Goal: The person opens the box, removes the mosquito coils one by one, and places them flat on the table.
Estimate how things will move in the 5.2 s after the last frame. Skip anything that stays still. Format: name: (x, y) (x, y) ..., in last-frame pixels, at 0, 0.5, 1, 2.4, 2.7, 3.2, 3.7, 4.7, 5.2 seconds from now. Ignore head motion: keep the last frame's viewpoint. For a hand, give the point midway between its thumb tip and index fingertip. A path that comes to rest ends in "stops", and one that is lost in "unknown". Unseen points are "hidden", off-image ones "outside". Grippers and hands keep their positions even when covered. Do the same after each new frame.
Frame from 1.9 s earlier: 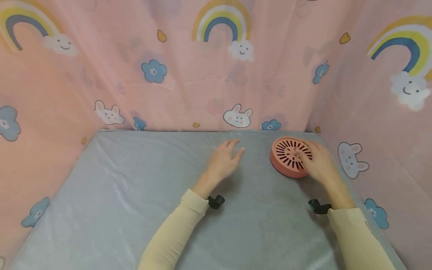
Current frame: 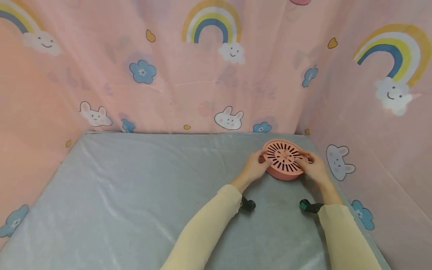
round pink box base: (283, 163) (280, 164) (271, 162) (210, 155) (203, 156) (199, 160) stops
pink slotted lid: (284, 157) (281, 158) (272, 155) (210, 148) (203, 150) (199, 153) stops
left hand: (275, 154) (272, 157) (261, 154) (201, 148) (194, 149) (190, 154) stops
right hand: (302, 153) (299, 154) (291, 151) (232, 147) (225, 149) (220, 152) (222, 150) (201, 145) (201, 146)

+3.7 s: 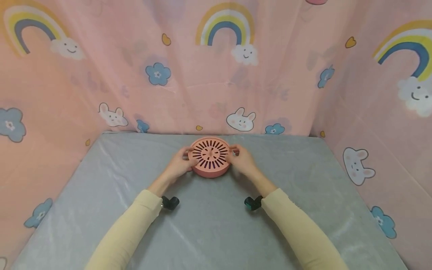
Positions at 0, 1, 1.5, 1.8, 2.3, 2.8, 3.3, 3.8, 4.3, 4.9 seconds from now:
pink slotted lid: (211, 154) (209, 154) (209, 154) (210, 152) (220, 150) (243, 145) (252, 145) (247, 150) stops
right hand: (234, 151) (213, 146) (213, 147) (214, 146) (225, 143) (247, 137) (257, 137) (251, 143) (253, 143) (250, 141)

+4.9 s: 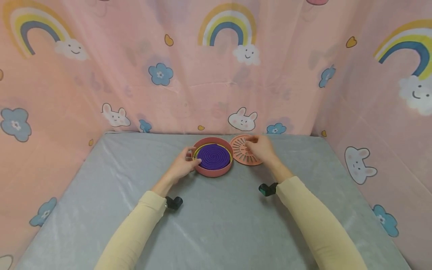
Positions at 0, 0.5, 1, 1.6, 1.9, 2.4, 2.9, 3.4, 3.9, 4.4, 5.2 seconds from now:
purple mosquito coil: (213, 157) (213, 157) (213, 157) (213, 157) (213, 157) (213, 157) (214, 155) (214, 155) (216, 155) (234, 153) (274, 153)
right hand: (252, 140) (238, 141) (221, 144) (213, 146) (212, 147) (213, 148) (216, 145) (222, 143) (230, 142) (245, 141) (287, 142)

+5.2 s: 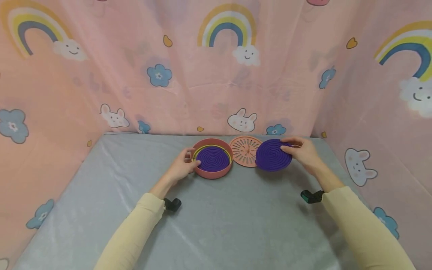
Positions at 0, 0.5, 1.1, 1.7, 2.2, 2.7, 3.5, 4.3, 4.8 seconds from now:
purple mosquito coil: (274, 154) (288, 153) (285, 157) stops
right hand: (286, 143) (302, 143) (299, 150) (303, 150) (299, 144) (281, 140) (248, 139) (223, 143) (217, 146)

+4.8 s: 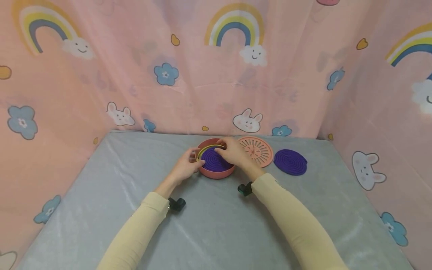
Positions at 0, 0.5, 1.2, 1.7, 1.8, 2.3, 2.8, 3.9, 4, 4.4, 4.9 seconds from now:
purple mosquito coil: (217, 159) (217, 159) (218, 157) (219, 157) (219, 157) (222, 157) (238, 157) (307, 166) (309, 167) (326, 175) hidden
right hand: (222, 146) (220, 149) (223, 146) (231, 147) (232, 147) (239, 147) (254, 147) (324, 160) (326, 161) (343, 170) unknown

